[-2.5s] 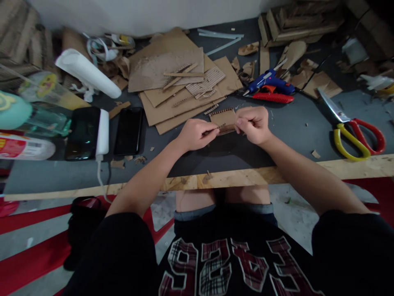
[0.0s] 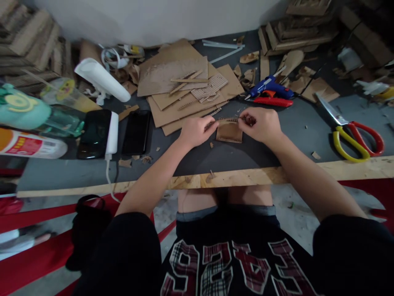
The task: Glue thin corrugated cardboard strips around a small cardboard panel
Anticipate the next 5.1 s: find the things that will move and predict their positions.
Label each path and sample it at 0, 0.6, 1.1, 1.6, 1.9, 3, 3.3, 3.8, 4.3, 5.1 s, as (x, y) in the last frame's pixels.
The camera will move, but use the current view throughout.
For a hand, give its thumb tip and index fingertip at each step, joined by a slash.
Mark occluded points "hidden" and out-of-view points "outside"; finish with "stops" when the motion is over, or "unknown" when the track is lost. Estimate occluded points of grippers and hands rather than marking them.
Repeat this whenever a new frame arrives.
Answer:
thin corrugated cardboard strip: (228, 121) (229, 119) (217, 127) (223, 131) (225, 132) (224, 132) (226, 130) (223, 128) (226, 127) (241, 131)
left hand: (218, 124)/(213, 127) (216, 119)/(216, 118) (213, 125)/(205, 133) (216, 141)/(210, 146) (217, 140)/(210, 145) (215, 140)/(209, 145) (215, 140)/(209, 145) (221, 137)/(214, 141) (224, 138)/(216, 142) (230, 140)/(224, 141)
right hand: (240, 122)/(238, 121) (244, 121)/(243, 121) (245, 117)/(245, 118) (245, 121)/(242, 122) (244, 120)/(242, 122) (245, 121)/(240, 121) (243, 119)/(239, 121) (243, 121)/(241, 120) (246, 118)/(234, 113) (277, 86)/(281, 86)

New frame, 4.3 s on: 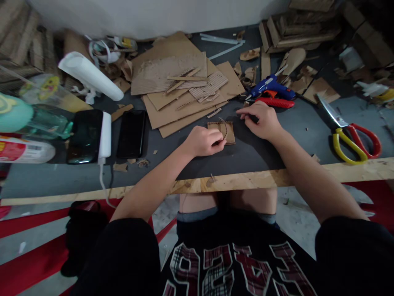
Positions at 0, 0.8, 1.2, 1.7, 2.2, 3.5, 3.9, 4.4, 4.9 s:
thin corrugated cardboard strip: (226, 129) (241, 133) (250, 138) (249, 142) (246, 140) (243, 138) (243, 139) (243, 138) (247, 142)
blue hot glue gun: (268, 86) (273, 84) (264, 92) (273, 76) (285, 65) (253, 96) (252, 98) (253, 96) (256, 90)
left hand: (224, 140)/(216, 144) (230, 143)/(224, 142) (237, 148)/(228, 146) (236, 150)/(228, 147) (235, 150)/(227, 147) (228, 145)/(225, 144) stops
right hand: (246, 119)/(234, 114) (278, 86)/(282, 85) (269, 102)/(272, 79) (280, 89)/(281, 75) (293, 81)/(296, 71) (263, 102)/(258, 90) (260, 106)/(255, 90) (263, 102)/(258, 87) (264, 99)/(262, 85)

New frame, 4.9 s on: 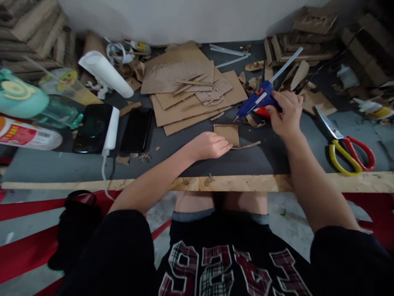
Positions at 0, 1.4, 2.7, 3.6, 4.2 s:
blue hot glue gun: (259, 99) (258, 105) (255, 106) (256, 104) (252, 107)
right hand: (265, 107)/(264, 95) (264, 114)/(265, 99) (261, 116)/(262, 101) (264, 112)/(263, 99) (260, 115)/(257, 102)

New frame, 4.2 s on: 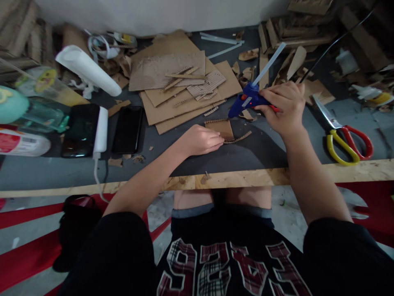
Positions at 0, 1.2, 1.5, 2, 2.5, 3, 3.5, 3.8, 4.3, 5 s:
blue hot glue gun: (247, 99) (248, 98) (250, 98) (249, 99) (248, 98) (252, 91) (274, 71) (259, 92) (247, 96) (265, 85)
right hand: (255, 108)/(252, 94) (257, 107)/(256, 91) (257, 107)/(255, 91) (256, 107)/(254, 92) (256, 106)/(253, 91) (260, 100)/(259, 88) (263, 99)/(267, 71) (254, 101)/(263, 93) (245, 106)/(254, 89) (258, 96)/(266, 80)

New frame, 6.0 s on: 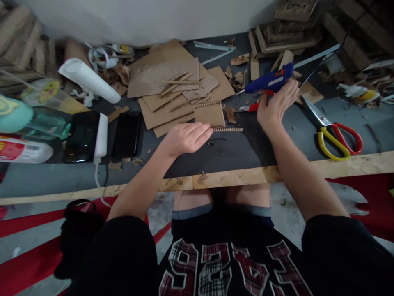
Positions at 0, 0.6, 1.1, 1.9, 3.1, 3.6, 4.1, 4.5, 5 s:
small cardboard panel: (209, 114) (214, 130) (215, 129) (214, 129) (215, 128) (216, 128) (218, 126) stops
thin corrugated cardboard strip: (227, 129) (232, 137) (233, 136) (232, 137) (232, 136) (234, 135) (236, 137) (236, 136) (238, 139)
blue hot glue gun: (262, 86) (262, 90) (258, 90) (258, 90) (262, 90) (257, 62) (247, 90) stops
left hand: (207, 134)/(211, 132) (215, 143)/(214, 143) (215, 143)/(214, 143) (218, 143)/(214, 143) (218, 143)/(219, 140) (219, 141)/(221, 141) stops

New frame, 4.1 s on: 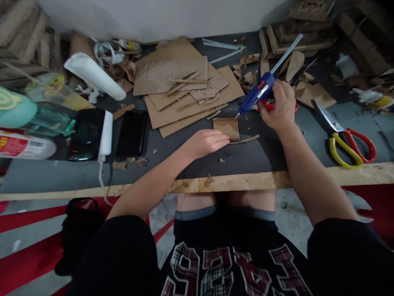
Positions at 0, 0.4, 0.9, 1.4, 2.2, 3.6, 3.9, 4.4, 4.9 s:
blue hot glue gun: (259, 92) (257, 93) (258, 94) (256, 97) (255, 101) (233, 104) stops
right hand: (257, 103)/(260, 82) (259, 101)/(258, 84) (260, 102)/(262, 87) (262, 100)/(257, 88) (267, 98)/(257, 92) (240, 107)/(234, 93) stops

